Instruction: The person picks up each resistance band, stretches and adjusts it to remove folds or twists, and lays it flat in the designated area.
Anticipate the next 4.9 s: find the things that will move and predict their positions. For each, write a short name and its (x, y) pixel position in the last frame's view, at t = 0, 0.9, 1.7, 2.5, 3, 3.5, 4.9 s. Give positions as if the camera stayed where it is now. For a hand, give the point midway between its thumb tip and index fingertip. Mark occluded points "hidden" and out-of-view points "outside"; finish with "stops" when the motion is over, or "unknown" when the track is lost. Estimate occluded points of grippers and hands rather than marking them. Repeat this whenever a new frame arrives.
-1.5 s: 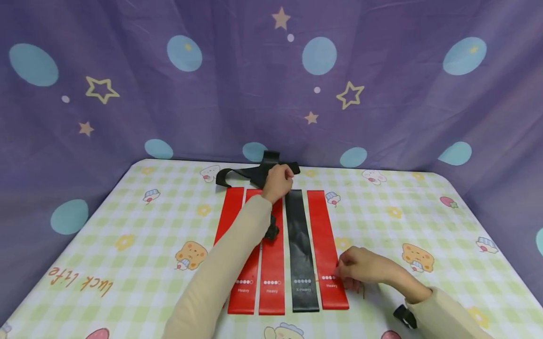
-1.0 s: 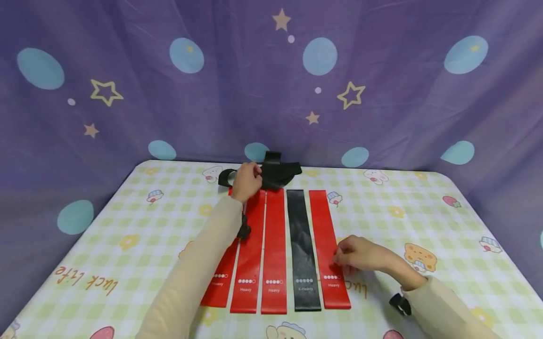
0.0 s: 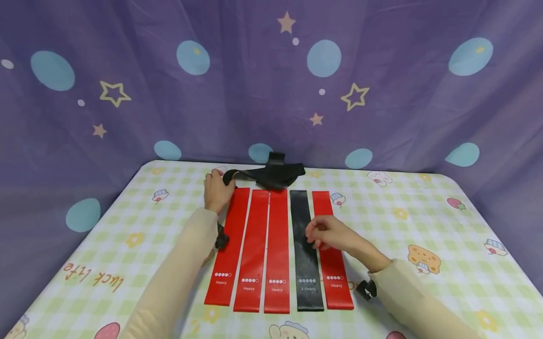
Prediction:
black resistance band: (264, 173) (267, 174) (271, 171) (275, 171) (274, 170) (274, 165) (296, 174)
left hand: (221, 177) (225, 175) (239, 180) (243, 183) (249, 177) (260, 169) (284, 205)
right hand: (302, 234) (269, 231) (244, 190) (251, 186) (253, 183) (268, 165) (298, 158)

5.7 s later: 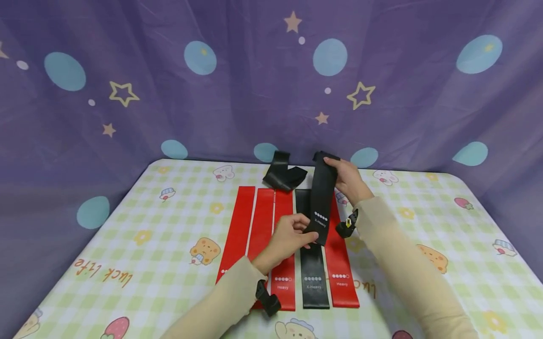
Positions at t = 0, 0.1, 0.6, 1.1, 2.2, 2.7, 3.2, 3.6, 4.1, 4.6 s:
black resistance band: (323, 191) (326, 194) (337, 208) (344, 227) (357, 245) (356, 248) (356, 247) (357, 245) (358, 254) (358, 254)
left hand: (310, 230) (313, 236) (324, 251) (340, 276) (369, 310) (368, 318) (367, 323) (364, 324) (362, 318) (342, 275)
right hand: (319, 158) (322, 158) (333, 164) (338, 172) (343, 189) (343, 191) (342, 192) (342, 191) (341, 182) (326, 177)

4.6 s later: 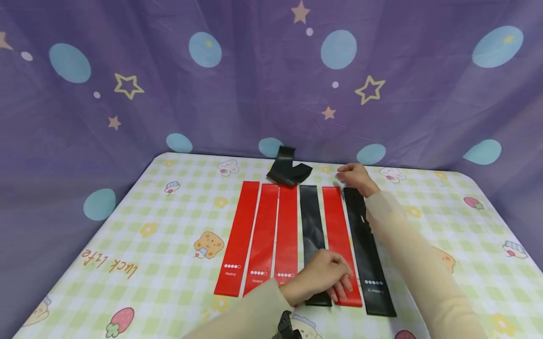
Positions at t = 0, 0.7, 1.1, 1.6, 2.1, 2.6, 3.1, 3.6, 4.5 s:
black resistance band: (282, 172) (282, 172) (286, 172) (288, 173) (288, 168) (282, 167) (281, 192) (276, 197) (289, 189)
left hand: (346, 273) (291, 196) (279, 180) (278, 178) (284, 168) (275, 165) (272, 178) (268, 181) (287, 176)
right hand: (332, 173) (309, 169) (301, 173) (300, 172) (291, 169) (280, 176) (282, 181) (275, 200) (286, 192)

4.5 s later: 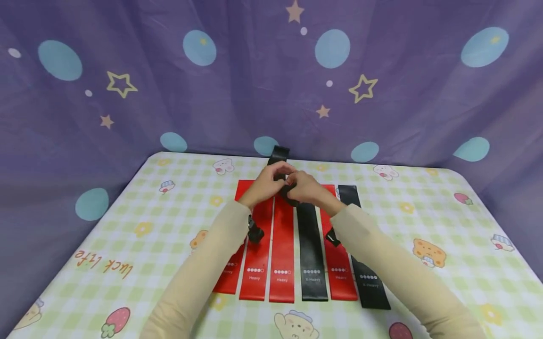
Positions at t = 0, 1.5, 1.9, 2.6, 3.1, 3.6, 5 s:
black resistance band: (284, 187) (287, 149) (300, 145) (311, 159) (313, 163) (321, 162) (358, 201)
left hand: (283, 174) (279, 154) (281, 162) (291, 178) (302, 195) (306, 196) (343, 257)
right hand: (282, 190) (301, 119) (312, 106) (330, 108) (328, 103) (337, 105) (365, 137)

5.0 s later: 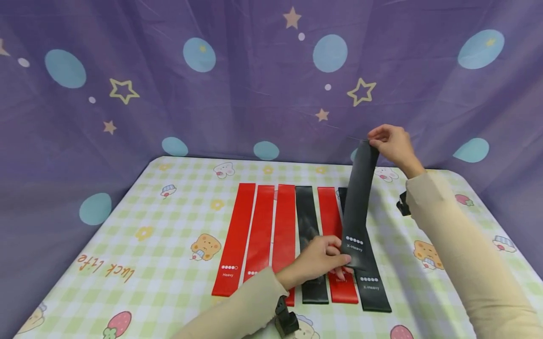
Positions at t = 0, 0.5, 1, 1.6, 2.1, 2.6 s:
black resistance band: (357, 202) (370, 219) (376, 233) (381, 245) stops
left hand: (343, 258) (367, 276) (382, 294) (394, 311) (395, 323) unknown
right hand: (364, 139) (362, 153) (362, 169) (361, 185) stops

